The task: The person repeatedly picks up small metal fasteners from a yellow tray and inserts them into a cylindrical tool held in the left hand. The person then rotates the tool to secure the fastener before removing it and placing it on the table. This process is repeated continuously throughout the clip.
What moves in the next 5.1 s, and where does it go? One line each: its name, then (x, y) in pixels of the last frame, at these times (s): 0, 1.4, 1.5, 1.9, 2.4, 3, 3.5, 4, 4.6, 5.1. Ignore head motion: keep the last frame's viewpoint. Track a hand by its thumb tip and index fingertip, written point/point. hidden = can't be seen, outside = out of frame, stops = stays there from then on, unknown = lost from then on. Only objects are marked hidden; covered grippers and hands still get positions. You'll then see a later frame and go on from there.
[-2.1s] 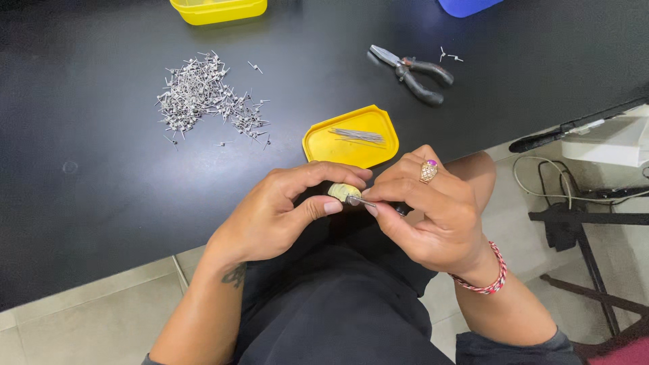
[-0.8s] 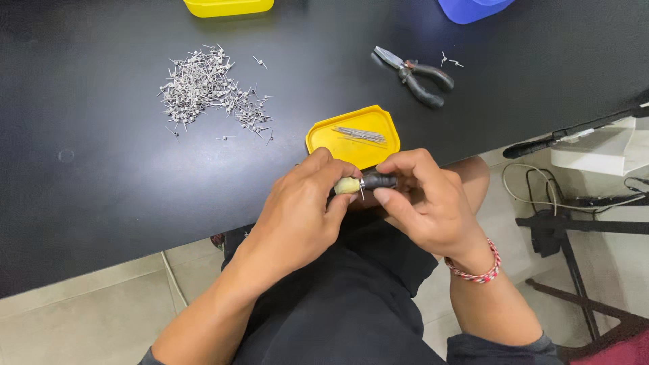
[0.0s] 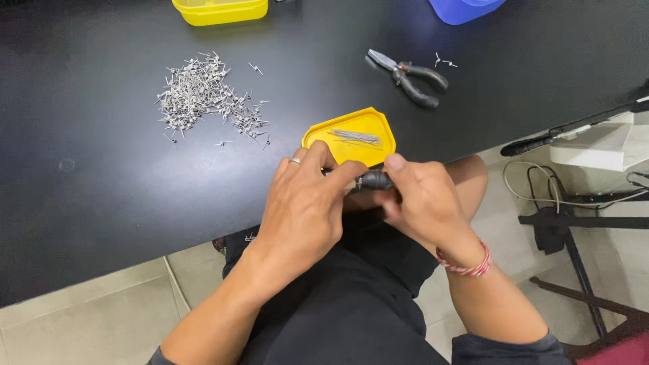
black-handled mandrel tool with yellow tape: (348, 186) (218, 146) (232, 145) (299, 158) (341, 182) (330, 183) (336, 183) (342, 187) (350, 186) (350, 182)
short black cylindrical winding tool: (375, 180) (384, 143) (380, 144) (397, 143) (404, 203) (383, 202) (377, 180) (376, 179) (377, 180) (375, 176)
thin metal wire pin: hidden hidden hidden hidden (372, 194) (353, 184) (359, 188) (359, 185) (360, 193) (361, 183)
left hand: (345, 185)/(366, 171) (239, 154)/(209, 148) (252, 151)/(232, 143) (315, 172)/(308, 143) (341, 192)/(363, 173) (351, 193)/(357, 176) (342, 191)/(354, 178) (346, 199)/(349, 182) (335, 186)/(361, 166) (339, 181)/(371, 164)
right hand: (388, 157)/(390, 210) (369, 142)/(369, 139) (364, 139)/(365, 138) (380, 139)/(381, 140) (377, 185)/(379, 194) (365, 188)/(358, 187) (385, 180)/(377, 173) (376, 192)/(379, 170) (383, 160)/(383, 193) (389, 161)/(399, 195)

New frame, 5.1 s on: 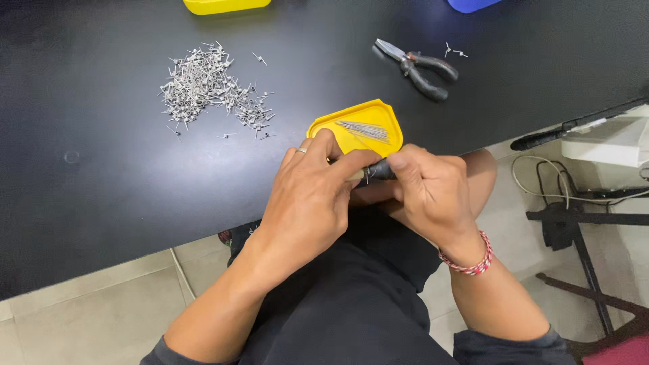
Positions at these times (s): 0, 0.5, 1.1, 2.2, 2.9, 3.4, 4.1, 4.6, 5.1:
black-handled mandrel tool with yellow tape: (356, 176) (339, 161) (253, 139) (339, 181) (336, 178) (345, 181) (354, 182) (353, 173) (325, 162)
short black cylindrical winding tool: (381, 170) (413, 149) (388, 151) (408, 207) (386, 172) (382, 174) (382, 175) (380, 168) (431, 131)
left hand: (345, 175)/(378, 158) (358, 173)/(350, 149) (270, 145)/(254, 135) (348, 194)/(364, 175) (346, 188)/(357, 170) (351, 190)/(355, 177) (352, 182)/(369, 170) (340, 177)/(369, 159) (348, 172)/(337, 148)
right hand: (397, 156)/(406, 190) (399, 163)/(405, 136) (377, 144)/(379, 145) (376, 191)/(368, 193) (390, 178)/(384, 166) (382, 188)/(382, 164) (397, 152)/(389, 207) (374, 177)/(381, 156) (420, 143)/(430, 121)

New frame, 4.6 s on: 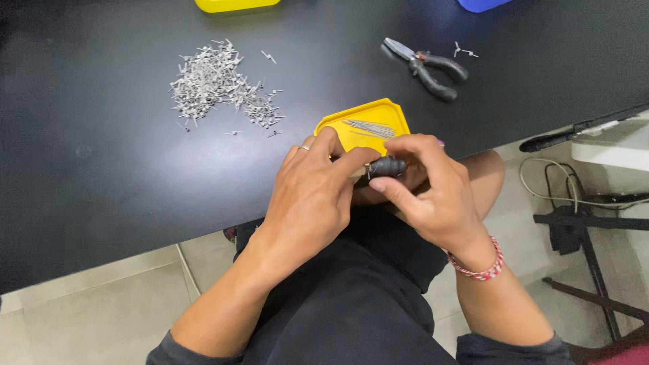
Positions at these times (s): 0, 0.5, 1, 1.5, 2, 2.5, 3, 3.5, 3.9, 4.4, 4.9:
black-handled mandrel tool with yellow tape: (359, 171) (332, 160) (236, 136) (308, 152) (320, 149) (318, 153) (348, 174) (341, 174) (330, 170) (345, 175) (357, 179)
short black cylindrical winding tool: (386, 167) (438, 131) (395, 135) (404, 132) (400, 136) (403, 138) (415, 198) (407, 193) (390, 168) (383, 172) (387, 176)
thin metal wire pin: hidden hidden hidden hidden hidden hidden (372, 183) (369, 177) (353, 170) (366, 194) (367, 192)
left hand: (346, 175)/(375, 158) (354, 171)/(344, 146) (255, 145)/(234, 138) (329, 167)/(322, 131) (337, 161)/(339, 138) (334, 167)/(335, 140) (346, 182)/(369, 163) (357, 187)/(360, 167) (341, 179)/(352, 160) (352, 183)/(361, 176) (349, 179)/(377, 163)
right hand: (380, 176)/(387, 155) (427, 142)/(437, 120) (380, 130)/(383, 131) (387, 132)/(391, 132) (384, 131)/(387, 133) (388, 133)/(389, 136) (387, 177)/(391, 185) (375, 181)/(372, 184) (380, 179)/(380, 163) (381, 182)/(385, 170) (395, 151)/(391, 204)

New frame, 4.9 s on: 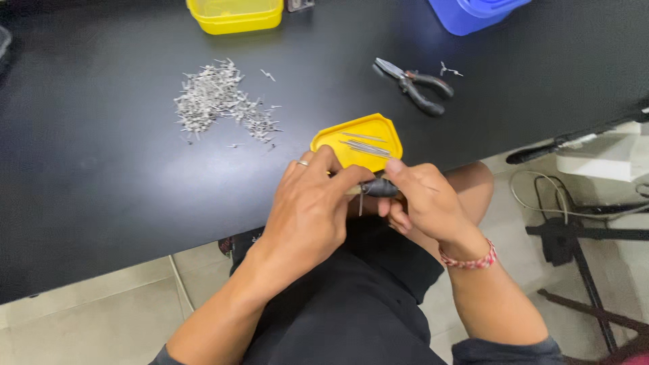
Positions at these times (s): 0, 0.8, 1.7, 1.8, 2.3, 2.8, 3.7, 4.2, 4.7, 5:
black-handled mandrel tool with yellow tape: (352, 190) (344, 180) (306, 150) (264, 139) (284, 156) (317, 161) (336, 183) (326, 178) (337, 183) (339, 186)
short black cylindrical winding tool: (380, 188) (369, 179) (445, 131) (431, 139) (393, 151) (398, 153) (403, 203) (384, 179) (394, 167) (373, 183)
thin metal wire pin: (361, 202) (357, 180) hidden hidden hidden hidden hidden hidden hidden hidden
left hand: (344, 190)/(371, 175) (335, 186)/(348, 167) (326, 161)/(320, 144) (299, 150)/(291, 135) (307, 170)/(294, 141) (331, 173)/(327, 151) (340, 194)/(352, 178) (334, 188)/(346, 169) (344, 191)/(354, 179) (347, 196)/(355, 183)
right hand: (387, 163)/(384, 214) (373, 178)/(380, 165) (433, 136)/(445, 118) (406, 135)/(405, 130) (382, 148)/(382, 148) (383, 151)/(385, 153) (374, 194)/(360, 191) (377, 195)/(372, 177) (385, 171)/(371, 174) (381, 181)/(367, 179)

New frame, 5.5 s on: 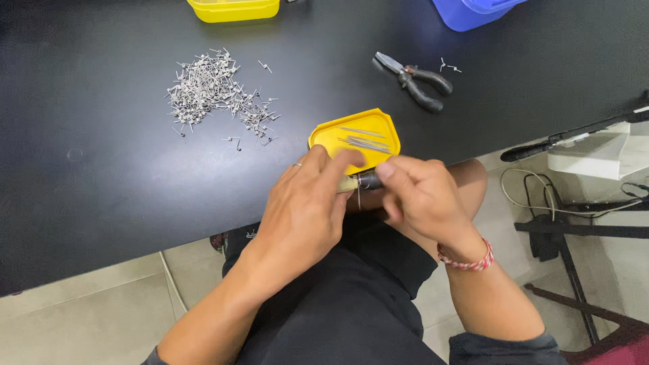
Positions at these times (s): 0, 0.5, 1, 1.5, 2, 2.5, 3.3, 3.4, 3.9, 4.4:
black-handled mandrel tool with yellow tape: (345, 185) (348, 183) (348, 176) (335, 162) (231, 146) (315, 154) (345, 181) (341, 180) (329, 173) (344, 182)
short black cylindrical winding tool: (371, 180) (375, 178) (368, 170) (409, 147) (392, 149) (406, 154) (408, 199) (407, 196) (393, 166) (374, 179)
thin metal wire pin: (359, 195) (358, 184) (358, 175) hidden hidden hidden hidden hidden hidden hidden
thin metal wire pin: hidden hidden hidden hidden hidden hidden (368, 188) (367, 183) (355, 175) (362, 189)
left hand: (341, 194)/(347, 169) (333, 184)/(364, 162) (335, 179)/(369, 158) (352, 173)/(345, 151) (252, 154)/(225, 147) (329, 167)/(327, 143) (347, 191)/(368, 176) (350, 192)/(356, 178) (341, 181)/(350, 163) (348, 190)/(357, 179)
right hand: (378, 173)/(378, 182) (381, 155)/(389, 205) (387, 157)/(392, 191) (400, 157)/(406, 135) (376, 148)/(379, 144) (387, 145)/(388, 152) (378, 193)/(371, 191) (372, 194)/(366, 190) (389, 176)/(394, 162) (382, 183)/(384, 169)

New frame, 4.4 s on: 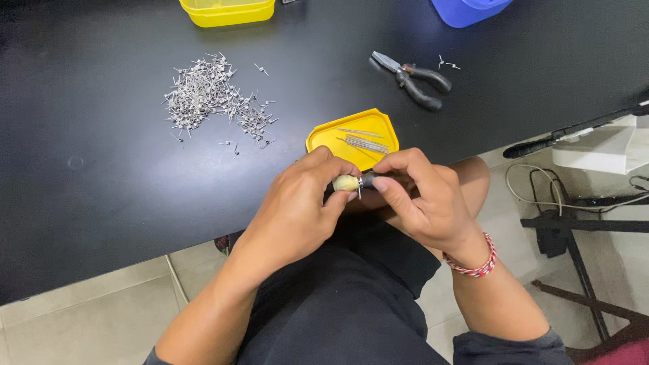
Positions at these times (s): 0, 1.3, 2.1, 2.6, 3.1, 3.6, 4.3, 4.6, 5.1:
black-handled mandrel tool with yellow tape: (342, 184) (350, 180) (284, 136) (272, 152) (343, 185) (344, 184) (328, 176) (342, 179) (349, 182)
short black cylindrical winding tool: (371, 180) (373, 176) (433, 136) (393, 149) (406, 206) (402, 208) (386, 169) (380, 171) (380, 177)
thin metal wire pin: hidden hidden hidden hidden (373, 194) (371, 193) (352, 178) (362, 182) (365, 181)
left hand: (346, 192)/(355, 180) (334, 183)/(371, 160) (311, 152)/(308, 136) (291, 154)/(284, 147) (347, 197)/(367, 177) (344, 194)/(368, 177) (338, 185)/(346, 165) (345, 188)/(357, 173) (350, 193)/(354, 173)
right hand: (380, 184)/(382, 169) (384, 156)/(392, 196) (414, 139)/(419, 128) (381, 142)/(381, 147) (382, 188)/(388, 195) (377, 189)/(374, 193) (386, 180)/(387, 167) (381, 176)/(376, 174) (382, 182)/(379, 167)

